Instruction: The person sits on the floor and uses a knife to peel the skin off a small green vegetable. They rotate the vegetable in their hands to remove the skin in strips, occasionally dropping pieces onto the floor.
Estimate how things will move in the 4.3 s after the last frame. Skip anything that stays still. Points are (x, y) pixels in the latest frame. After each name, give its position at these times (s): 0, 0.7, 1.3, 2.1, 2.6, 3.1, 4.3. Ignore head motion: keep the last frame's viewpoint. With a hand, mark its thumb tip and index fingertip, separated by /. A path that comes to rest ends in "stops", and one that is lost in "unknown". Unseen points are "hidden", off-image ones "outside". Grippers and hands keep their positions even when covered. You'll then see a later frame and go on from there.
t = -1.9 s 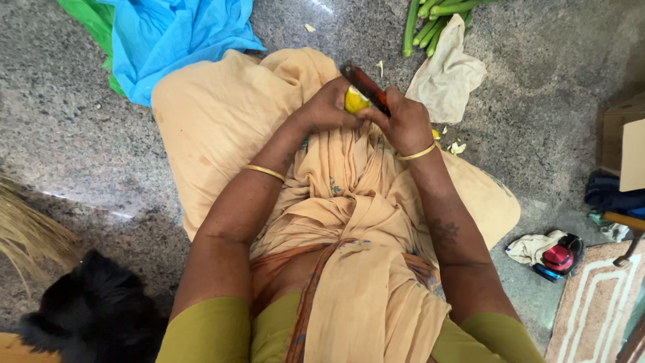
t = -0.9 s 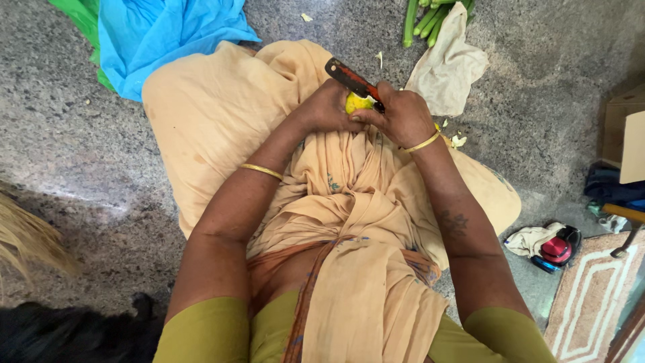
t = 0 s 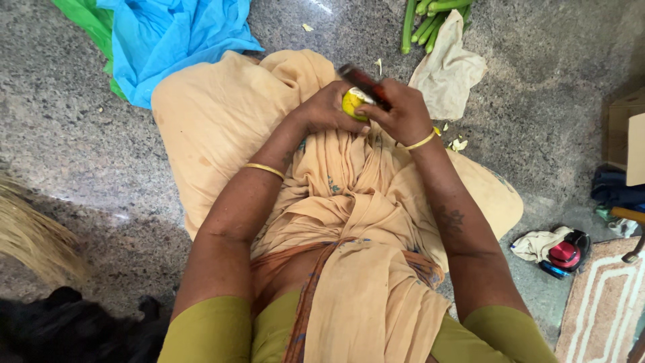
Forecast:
yellow-green citrus fruit: (356, 104) (353, 104) (344, 109) (337, 70) (344, 77) (347, 83) (350, 78)
knife with dark and red blade: (370, 89) (386, 71) (362, 80) (436, 113) (404, 75) (366, 71) (345, 97)
left hand: (365, 130)/(371, 102) (352, 74)/(372, 86) (350, 87)/(354, 101) (332, 58)/(347, 53) (338, 78)/(346, 64) (340, 76)/(355, 63) (335, 69)/(347, 72)
right hand: (357, 112)/(379, 97) (373, 95)/(378, 95) (353, 111)/(365, 112) (431, 136)/(443, 116) (396, 86)/(404, 87) (353, 96)/(381, 82) (338, 109)/(362, 101)

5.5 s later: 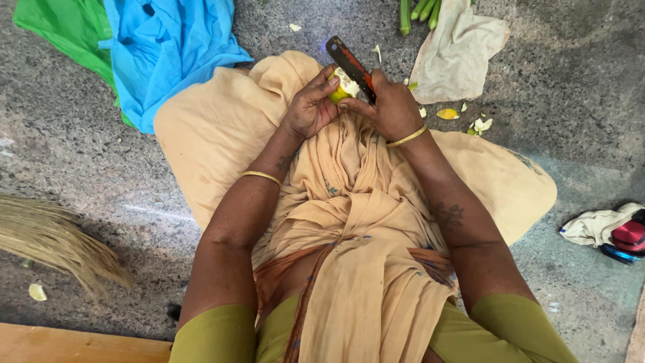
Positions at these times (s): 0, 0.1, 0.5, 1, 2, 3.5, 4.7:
knife with dark and red blade: (357, 75) (348, 83) (362, 70) (354, 71) (356, 84) (351, 56) (351, 51)
left hand: (332, 81)/(347, 65) (331, 81)/(347, 69) (329, 79)/(346, 65) (333, 79)/(348, 66) (338, 78)/(349, 67) (329, 62)/(341, 70) (335, 61)/(344, 62)
right hand: (342, 104)/(371, 86) (341, 104)/(367, 90) (342, 106)/(375, 78) (341, 103)/(374, 84) (351, 95)/(362, 86) (342, 88)/(372, 65) (340, 92)/(375, 66)

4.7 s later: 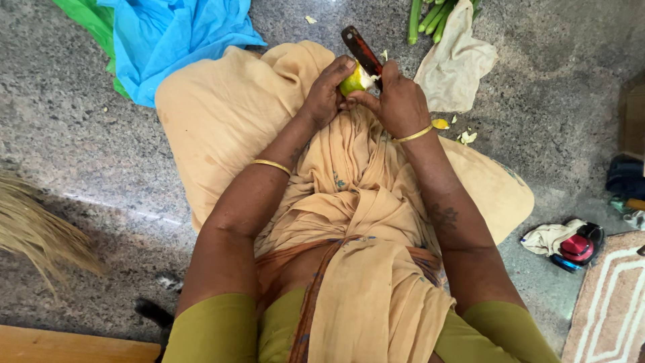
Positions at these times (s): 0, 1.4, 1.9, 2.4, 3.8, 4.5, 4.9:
yellow-green citrus fruit: (355, 80) (350, 83) (348, 68) (347, 71) outside outside outside
knife with dark and red blade: (367, 57) (360, 75) (368, 94) (416, 88) (373, 94) (366, 113) (367, 115)
grass broom with yellow collar: (32, 222) (32, 222) (32, 222) (32, 222) (32, 222) outside outside
left hand: (349, 65)/(357, 67) (343, 67)/(356, 68) (336, 54)/(344, 64) (330, 59)/(345, 60) outside outside outside
right hand: (351, 96)/(387, 75) (367, 93)/(372, 74) (370, 108)/(375, 93) (404, 97)/(413, 91) (344, 106)/(365, 107) (349, 112)/(370, 114) (348, 117)/(366, 116)

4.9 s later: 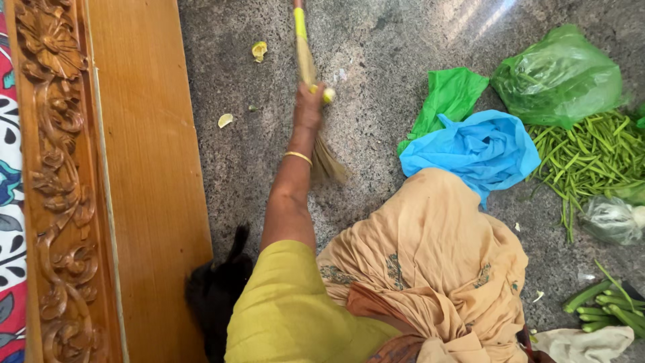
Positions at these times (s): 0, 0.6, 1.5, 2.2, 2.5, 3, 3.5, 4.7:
yellow-green citrus fruit: (326, 95) (413, 143) (602, 291) (598, 310) (589, 310) (576, 303) (568, 296) (556, 273)
knife with dark and red blade: (526, 341) (540, 336) outside (627, 313) (609, 302) (595, 296) (591, 301) (577, 332)
grass broom with yellow collar: (306, 69) (411, 95) (457, 118) stops
left hand: (322, 82)/(314, 86) (401, 142)/(415, 132) (599, 273)/(614, 291) (599, 295)/(607, 308) (593, 294)/(602, 304) (579, 286)/(587, 296) (566, 282)/(573, 293) (554, 257)/(558, 270)
right hand: (510, 324)/(520, 338) (530, 342)/(532, 354) outside (601, 320)/(631, 334) (586, 315)/(613, 329) (579, 309)/(596, 319) (581, 309)/(599, 318) (572, 345)/(577, 349)

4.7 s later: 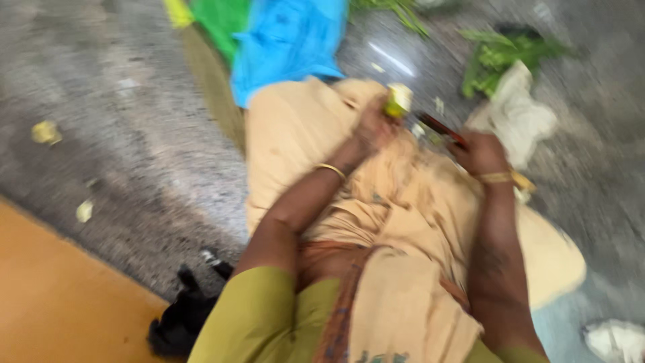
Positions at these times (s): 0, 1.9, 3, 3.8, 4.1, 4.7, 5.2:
yellow-green citrus fruit: (398, 101) (43, 109) (412, 100) (415, 108) stops
knife with dark and red blade: (445, 132) (459, 99) (436, 88) (427, 98) (422, 100) (423, 107) (449, 105)
left hand: (386, 91)/(399, 97) (6, 114)/(11, 100) (398, 105)/(412, 92) (407, 115)/(420, 106) (407, 115)/(421, 106) (405, 118)/(419, 109) (406, 113)/(419, 102)
right hand: (448, 146)/(456, 144) (455, 114)/(459, 122) (418, 111)/(447, 105) (414, 119)/(440, 113) (412, 122)/(440, 114) (411, 126)/(437, 118) (429, 114)/(439, 112)

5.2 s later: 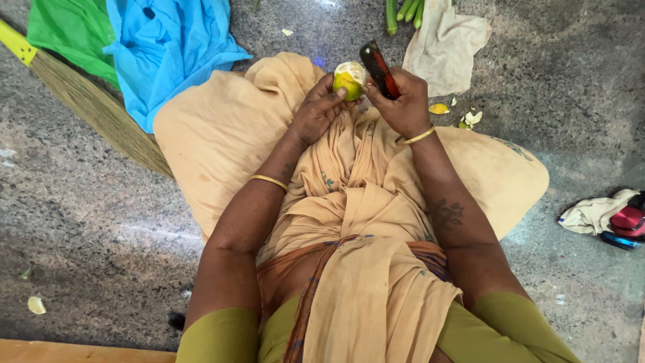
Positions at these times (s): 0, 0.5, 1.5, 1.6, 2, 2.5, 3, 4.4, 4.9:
knife with dark and red blade: (381, 74) (358, 93) (373, 62) (361, 65) (350, 67) (346, 71) (353, 92) (376, 64) (358, 67)
left hand: (341, 91)/(352, 75) (349, 97)/(354, 90) (329, 80)/(340, 69) (330, 81)/(342, 70) (333, 84)/(342, 70) (331, 85)/(339, 77) (331, 88)/(341, 80) (346, 98)/(340, 74) (347, 107)/(345, 81)
right hand: (364, 89)/(373, 83) (359, 104)/(366, 87) (369, 79)/(383, 74) (354, 86)/(376, 73) (339, 94)/(370, 75) (340, 96)/(367, 83) (343, 110)/(368, 94) (380, 73)/(389, 72) (345, 98)/(378, 77)

